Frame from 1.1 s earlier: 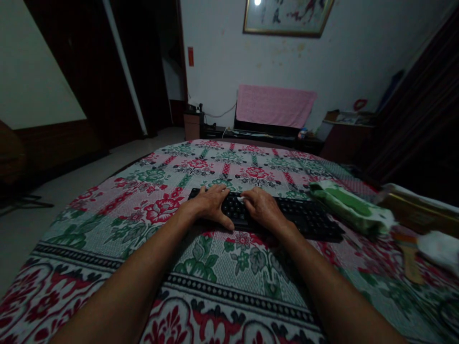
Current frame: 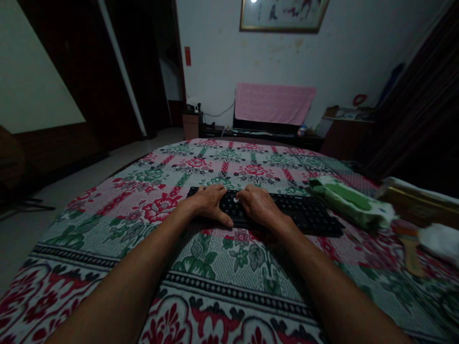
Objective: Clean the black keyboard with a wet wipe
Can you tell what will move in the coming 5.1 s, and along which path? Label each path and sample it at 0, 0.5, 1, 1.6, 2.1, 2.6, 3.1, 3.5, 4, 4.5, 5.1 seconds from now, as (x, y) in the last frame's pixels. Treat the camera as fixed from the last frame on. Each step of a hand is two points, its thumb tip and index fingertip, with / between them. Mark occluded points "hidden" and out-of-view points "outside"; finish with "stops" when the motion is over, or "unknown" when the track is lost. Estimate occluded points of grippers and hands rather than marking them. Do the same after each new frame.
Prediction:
white wet wipe: (237, 200) (238, 198) (243, 194) (230, 190) (230, 193) (232, 201) (227, 199) (229, 202) (230, 199) (228, 197) (231, 200)
left hand: (229, 225)/(230, 192) (229, 224)/(230, 191) (240, 188)/(243, 187) (236, 178)/(233, 183) (232, 191)/(232, 196) (230, 199)/(231, 199) (226, 197)/(226, 197) (226, 200)/(228, 202) (227, 198)/(229, 197) (226, 196)/(227, 195) (228, 199)/(229, 199)
right hand: (241, 198)/(238, 199) (244, 197)/(240, 196) (241, 185)/(242, 186) (241, 187)/(233, 182) (241, 220)/(240, 191) (243, 228)/(239, 193) stops

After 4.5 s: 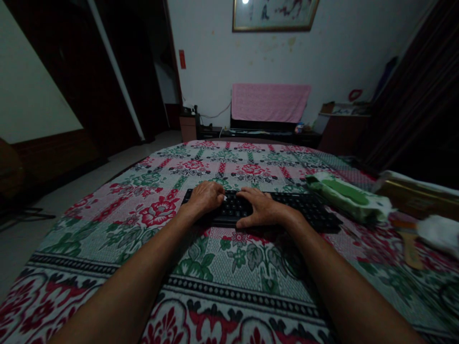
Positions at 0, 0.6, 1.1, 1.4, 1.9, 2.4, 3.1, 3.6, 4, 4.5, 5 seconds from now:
right hand: (240, 229)/(236, 195) (240, 228)/(236, 195) (241, 229)/(236, 195) (241, 229)/(237, 196) (243, 197)/(241, 196) stops

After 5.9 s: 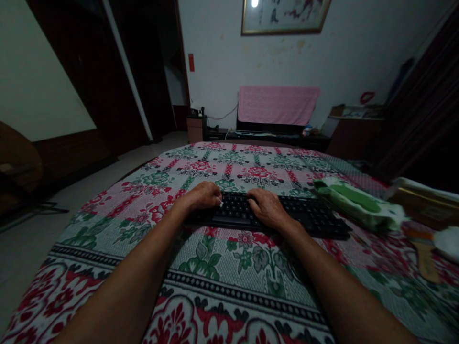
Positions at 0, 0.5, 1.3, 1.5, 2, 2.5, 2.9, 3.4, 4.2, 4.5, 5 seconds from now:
white wet wipe: (221, 204) (220, 203) (221, 200) (223, 202) (223, 200) (217, 200) (215, 195) (214, 196) stops
left hand: (219, 201)/(220, 203) (218, 201)/(218, 201) (219, 199)/(219, 200) (221, 200)/(222, 202) (221, 199)/(222, 200) (216, 198)/(217, 200) (215, 194)/(214, 194) (212, 195)/(212, 194) (213, 199)/(214, 200) stops

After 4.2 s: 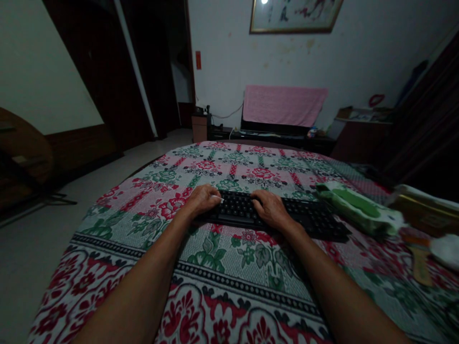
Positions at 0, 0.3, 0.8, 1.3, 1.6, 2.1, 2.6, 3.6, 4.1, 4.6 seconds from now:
white wet wipe: (221, 201) (221, 200) (223, 198) (220, 198) (216, 196) (215, 195) (215, 200) (214, 198) stops
right hand: (255, 201)/(251, 198) (255, 201)/(251, 198) (255, 201)/(252, 198) (255, 201)/(251, 198) (255, 201)/(251, 198) (255, 201)/(251, 198) (244, 206)/(244, 197) stops

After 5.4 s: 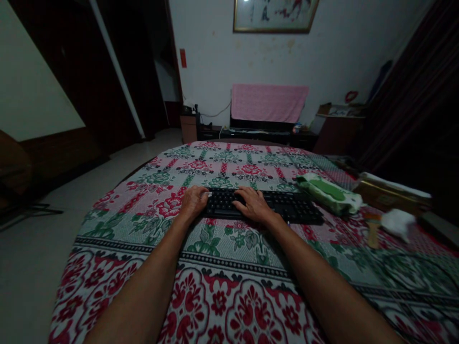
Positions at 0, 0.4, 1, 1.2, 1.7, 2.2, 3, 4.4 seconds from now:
white wet wipe: (209, 194) (214, 195) (215, 197) (217, 201) (216, 200) (215, 200) (207, 193) (205, 196)
left hand: (205, 194)/(207, 191) (210, 195)/(212, 194) (213, 196)/(216, 195) (215, 199)/(217, 198) (213, 198)/(215, 198) (212, 198)/(214, 197) (206, 194)/(207, 194) (203, 196)/(203, 197)

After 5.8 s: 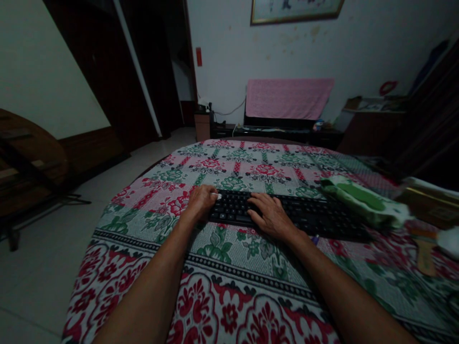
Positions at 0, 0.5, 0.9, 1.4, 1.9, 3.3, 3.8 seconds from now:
white wet wipe: (218, 196) (221, 197) (224, 202) (226, 203) (225, 202) (216, 202) (218, 202)

